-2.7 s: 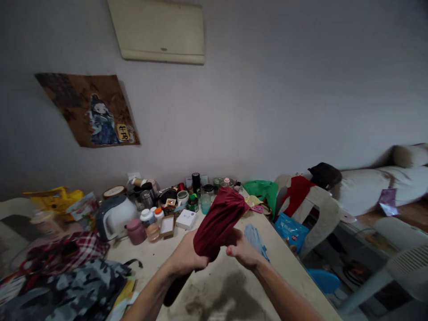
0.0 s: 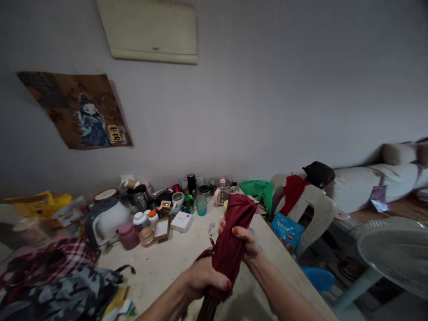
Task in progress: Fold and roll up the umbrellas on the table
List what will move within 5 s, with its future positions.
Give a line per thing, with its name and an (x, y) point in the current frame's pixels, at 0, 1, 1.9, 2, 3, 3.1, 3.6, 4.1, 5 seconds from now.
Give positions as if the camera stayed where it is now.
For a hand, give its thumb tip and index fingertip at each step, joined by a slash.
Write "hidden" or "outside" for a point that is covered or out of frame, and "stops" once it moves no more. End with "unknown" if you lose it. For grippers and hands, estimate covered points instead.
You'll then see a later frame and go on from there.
burgundy folding umbrella: (229, 250) (254, 272) (232, 259) (219, 248) (212, 246) (218, 255) (215, 265) (211, 276) (221, 264)
left hand: (228, 290)/(230, 279) outside/(251, 307) (224, 306)/(236, 279) (218, 285)/(224, 269) (212, 270)/(209, 251) (221, 295)/(219, 266) outside/(227, 282) outside/(220, 301) outside/(230, 272)

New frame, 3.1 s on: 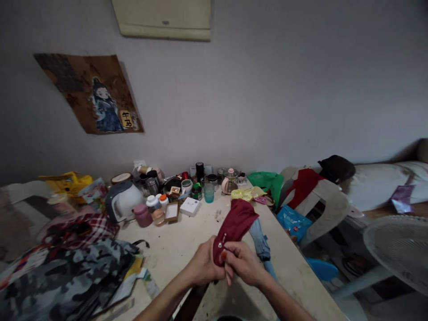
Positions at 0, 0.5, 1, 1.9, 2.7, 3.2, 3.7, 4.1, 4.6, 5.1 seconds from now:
burgundy folding umbrella: (226, 239) (223, 247) (220, 257) (230, 247) (231, 256) (225, 260) (201, 236) (202, 238) (196, 246) (200, 246)
left hand: (227, 274)/(225, 249) (221, 302)/(234, 264) (205, 314)/(228, 279) (229, 304)/(238, 255) (239, 288)/(238, 265) (229, 295)/(235, 271) (201, 248)/(210, 241) (202, 250)/(209, 245) (196, 266)/(206, 258) (204, 261)/(206, 252)
right hand: (218, 253)/(222, 265) (219, 282)/(229, 296) (220, 313)/(226, 320) (237, 210)/(245, 193) (233, 209)/(234, 192) (231, 209)/(225, 207) (228, 216)/(221, 209) (230, 237)/(233, 248) (226, 245)/(227, 260) (225, 253)/(228, 268)

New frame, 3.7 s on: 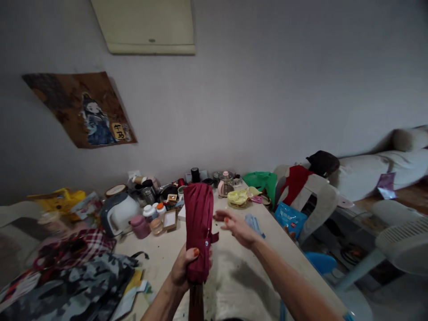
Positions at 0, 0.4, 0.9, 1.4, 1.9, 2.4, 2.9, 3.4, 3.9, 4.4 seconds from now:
burgundy folding umbrella: (199, 239) (199, 241) (194, 249) (198, 249) (200, 243) (199, 236) (200, 235) (200, 232) (203, 232) (206, 235)
left hand: (199, 250)/(207, 243) (199, 252)/(207, 246) (195, 268)/(205, 260) (202, 262)/(205, 254) (207, 255)/(206, 253) (208, 247)/(206, 244) (208, 244)/(206, 242) (209, 239)/(207, 237) (210, 238)/(209, 238) (214, 241)/(213, 243)
right hand: (222, 217)/(216, 211) (226, 236)/(230, 247) (222, 244)/(224, 259) (222, 252)/(226, 266) (218, 248)/(223, 264) (216, 241)/(221, 255) (215, 238)/(220, 250) (215, 234)/(222, 245) stops

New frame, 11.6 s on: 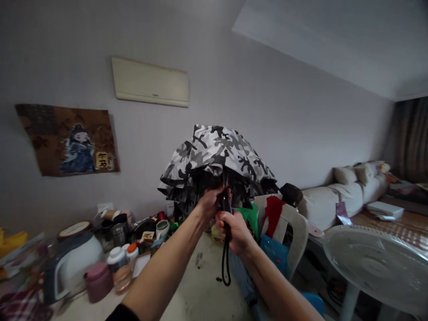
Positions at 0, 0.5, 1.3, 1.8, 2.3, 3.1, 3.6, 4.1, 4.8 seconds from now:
camouflage umbrella: (218, 168) (247, 164) (251, 127) (260, 115) (265, 111) stops
left hand: (227, 182)/(227, 186) (250, 174)/(251, 179) (255, 161)/(253, 166) (261, 135)/(262, 142) unknown
right hand: (218, 215)/(223, 216) (238, 204)/(241, 204) (241, 201)/(242, 200) (246, 203)/(248, 203) (248, 204)/(252, 204) (249, 208)/(251, 209) (255, 196)/(260, 201) (256, 199)/(260, 202) (255, 201)/(259, 205)

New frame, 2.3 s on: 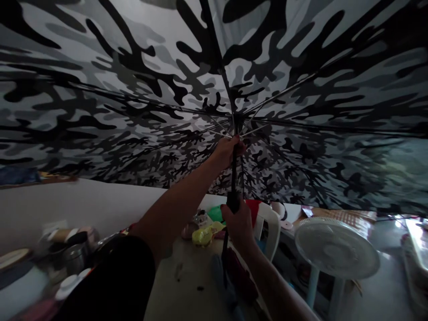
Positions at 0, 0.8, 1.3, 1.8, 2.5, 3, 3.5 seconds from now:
right hand: (223, 206)/(227, 206) (224, 210)/(226, 210) (230, 198)/(234, 202) (229, 200)/(235, 203) (228, 202)/(233, 206) (229, 204)/(232, 205) (237, 204)/(234, 205)

